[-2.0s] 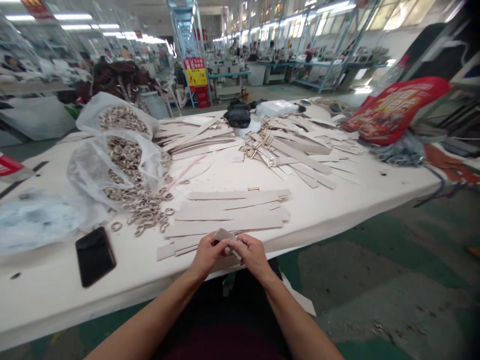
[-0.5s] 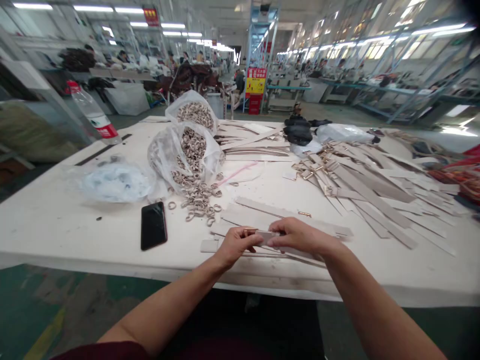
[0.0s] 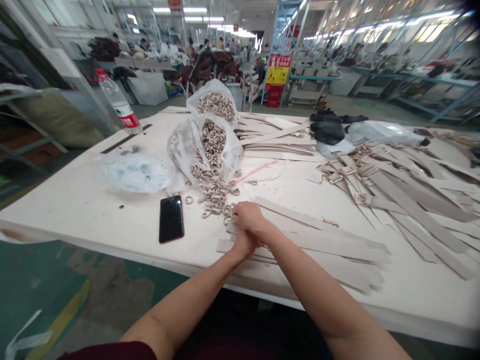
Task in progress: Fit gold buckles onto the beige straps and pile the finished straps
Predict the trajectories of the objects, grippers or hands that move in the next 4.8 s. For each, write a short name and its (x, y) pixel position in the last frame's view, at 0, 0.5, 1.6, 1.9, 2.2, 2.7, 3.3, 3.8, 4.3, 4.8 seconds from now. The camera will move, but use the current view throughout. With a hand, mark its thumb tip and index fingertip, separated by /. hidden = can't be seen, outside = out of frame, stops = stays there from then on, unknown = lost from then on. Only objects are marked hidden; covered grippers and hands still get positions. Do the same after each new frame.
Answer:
beige strap: (277, 255) (282, 246) (283, 248) (285, 256) (288, 252) (317, 256) outside outside outside outside
gold buckle: hidden (254, 228) (251, 229) (252, 230) (253, 230) (266, 225) (255, 295) (257, 300) (259, 304) (255, 309)
beige keeper loop: (233, 215) (256, 219) (272, 231) (272, 236) (274, 233) (303, 244) (289, 333) (286, 331) (289, 332) (285, 332)
left hand: (264, 229)/(264, 230) (268, 228)/(266, 230) (267, 233)/(264, 227) (269, 233)/(266, 229) (270, 237)/(270, 229) (299, 243)/(297, 234) (287, 327)/(282, 313) (291, 330)/(286, 319) (293, 329)/(291, 316) (284, 345)/(294, 330)
right hand: (235, 214)/(236, 214) (254, 217)/(252, 220) (275, 236)/(271, 236) (275, 236)/(274, 237) (274, 238)/(275, 225) (309, 257)/(304, 235) (290, 349)/(288, 332) (290, 333)/(287, 321) (293, 327)/(295, 334) (292, 333)/(292, 338)

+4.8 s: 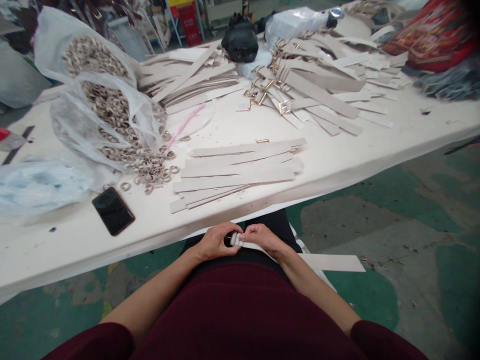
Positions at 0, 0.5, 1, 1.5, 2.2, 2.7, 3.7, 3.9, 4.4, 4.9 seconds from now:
beige strap: (300, 260) (278, 242) (329, 105) (320, 102) stops
gold buckle: (229, 239) (236, 234) (281, 107) (282, 112) stops
beige strap: hidden hidden hidden (244, 153) (248, 182) (257, 213) (251, 207) (250, 207) (237, 218) (241, 195)
beige keeper loop: (238, 239) (246, 234) (288, 86) hidden hidden hidden hidden hidden hidden hidden
left hand: (237, 246)/(244, 234) (245, 246)/(242, 229) (218, 199)/(219, 188) (216, 201)/(221, 193) (201, 183)/(203, 176) (228, 199)/(229, 192) (200, 188)/(198, 183) (211, 191)/(210, 188) (215, 203)/(215, 205) (140, 180)/(141, 177)
right hand: (240, 236)/(247, 239) (259, 242)/(261, 239) (314, 74)/(313, 83) (230, 156)/(228, 148) (248, 182)/(250, 188) (233, 197)/(231, 209) (241, 204)/(247, 215) (227, 195)/(227, 202) (213, 212)/(216, 217) (219, 189)/(220, 193)

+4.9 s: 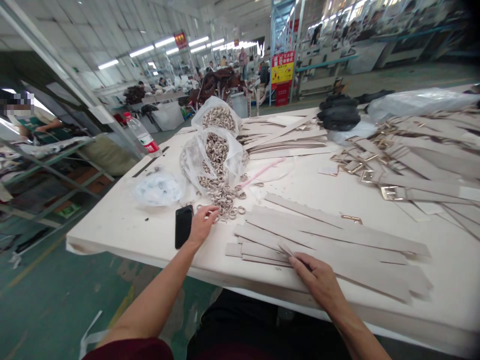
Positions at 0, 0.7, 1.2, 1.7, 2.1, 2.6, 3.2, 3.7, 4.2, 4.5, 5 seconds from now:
beige strap: (319, 282) (316, 290) (326, 300) (338, 308) (401, 328) (413, 319) (434, 346) outside outside outside outside
gold buckle: (351, 218) (351, 218) (351, 218) (351, 218) (351, 218) (357, 209) (386, 211) (363, 247) (353, 262) (352, 268) (354, 291)
beige keeper loop: (219, 211) (268, 241) (280, 248) (296, 254) hidden hidden hidden hidden hidden hidden hidden
left hand: (220, 213)/(221, 209) (267, 242)/(270, 239) (279, 251)/(280, 244) (293, 253)/(289, 235) (345, 247)/(344, 230) (351, 210)/(353, 207) (389, 213)/(380, 208) (366, 254)/(363, 249) (352, 267)/(351, 263) (352, 270)/(350, 267) (357, 288)/(358, 284)
right hand: (292, 259)/(288, 260) (291, 261)/(281, 257) (298, 264)/(289, 255) (296, 268)/(308, 238) (361, 270)/(348, 258) (386, 266)/(369, 263) (417, 271)/(396, 266) (392, 290)/(378, 280) (374, 297)/(363, 288) (369, 296)/(358, 287) (361, 285)/(356, 266)

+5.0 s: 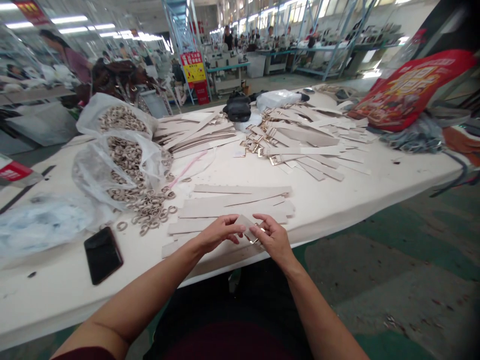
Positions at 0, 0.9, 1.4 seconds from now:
beige strap: (276, 258) (273, 265) (261, 270)
gold buckle: (253, 234) (246, 239) (240, 248)
left hand: (246, 230)/(250, 228) (243, 235)/(241, 234) (237, 242)/(234, 242)
right hand: (253, 228)/(253, 217) (247, 241)/(245, 238) (240, 253)/(238, 250)

